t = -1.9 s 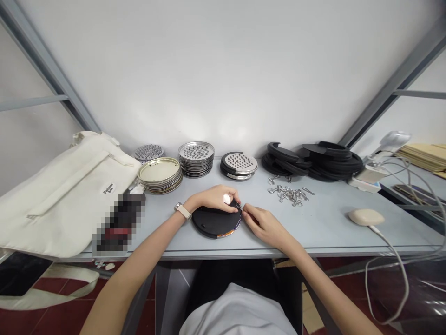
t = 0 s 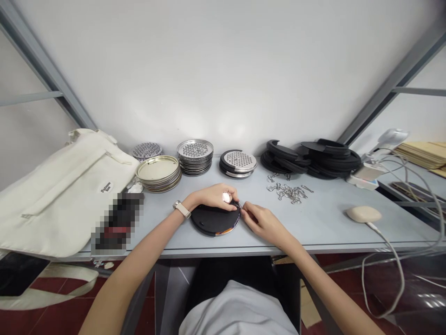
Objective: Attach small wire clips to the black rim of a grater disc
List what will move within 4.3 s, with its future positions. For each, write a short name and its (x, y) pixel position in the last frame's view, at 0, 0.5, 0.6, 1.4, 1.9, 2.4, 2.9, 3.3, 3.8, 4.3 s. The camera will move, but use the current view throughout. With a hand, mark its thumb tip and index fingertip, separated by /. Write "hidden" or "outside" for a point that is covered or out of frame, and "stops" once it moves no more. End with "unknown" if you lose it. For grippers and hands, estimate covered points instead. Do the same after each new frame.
left hand: (235, 210)/(237, 204) (234, 210)/(236, 204) (235, 210)/(236, 204) (234, 211)/(237, 204) (236, 201)/(234, 202) (235, 201)/(232, 202) (235, 202)/(232, 205) (237, 214)/(237, 200) stops
right hand: (244, 213)/(248, 220) (244, 213)/(250, 220) (244, 213)/(249, 220) (244, 214)/(251, 221) (245, 210)/(250, 218) (244, 211)/(242, 208) (244, 211)/(244, 214) stops

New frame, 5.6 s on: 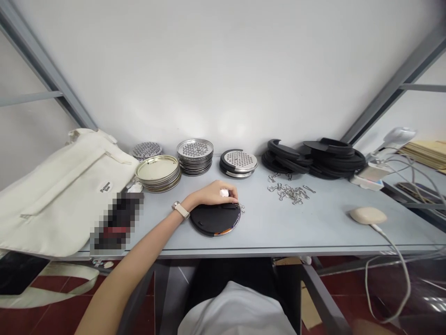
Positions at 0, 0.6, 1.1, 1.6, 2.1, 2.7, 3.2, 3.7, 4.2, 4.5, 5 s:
left hand: (236, 201)/(237, 202) (237, 202)/(239, 203) (239, 203)/(240, 203) (239, 202)/(240, 202) (240, 202)/(241, 202) (236, 211)/(242, 203) stops

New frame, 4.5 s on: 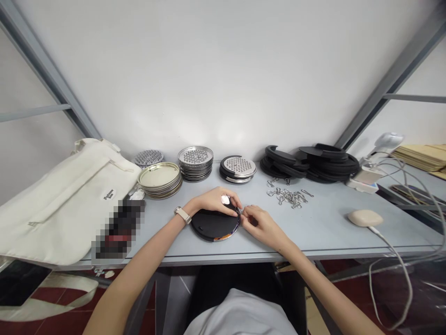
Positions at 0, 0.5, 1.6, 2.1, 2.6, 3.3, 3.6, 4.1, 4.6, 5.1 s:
right hand: (243, 218)/(251, 225) (242, 214)/(243, 222) (240, 218)/(248, 228) (240, 219)/(248, 228) (240, 217)/(241, 224) (240, 218)/(245, 227) (240, 217)/(245, 226) (241, 217)/(247, 226) (241, 216)/(245, 224) (240, 217)/(242, 225)

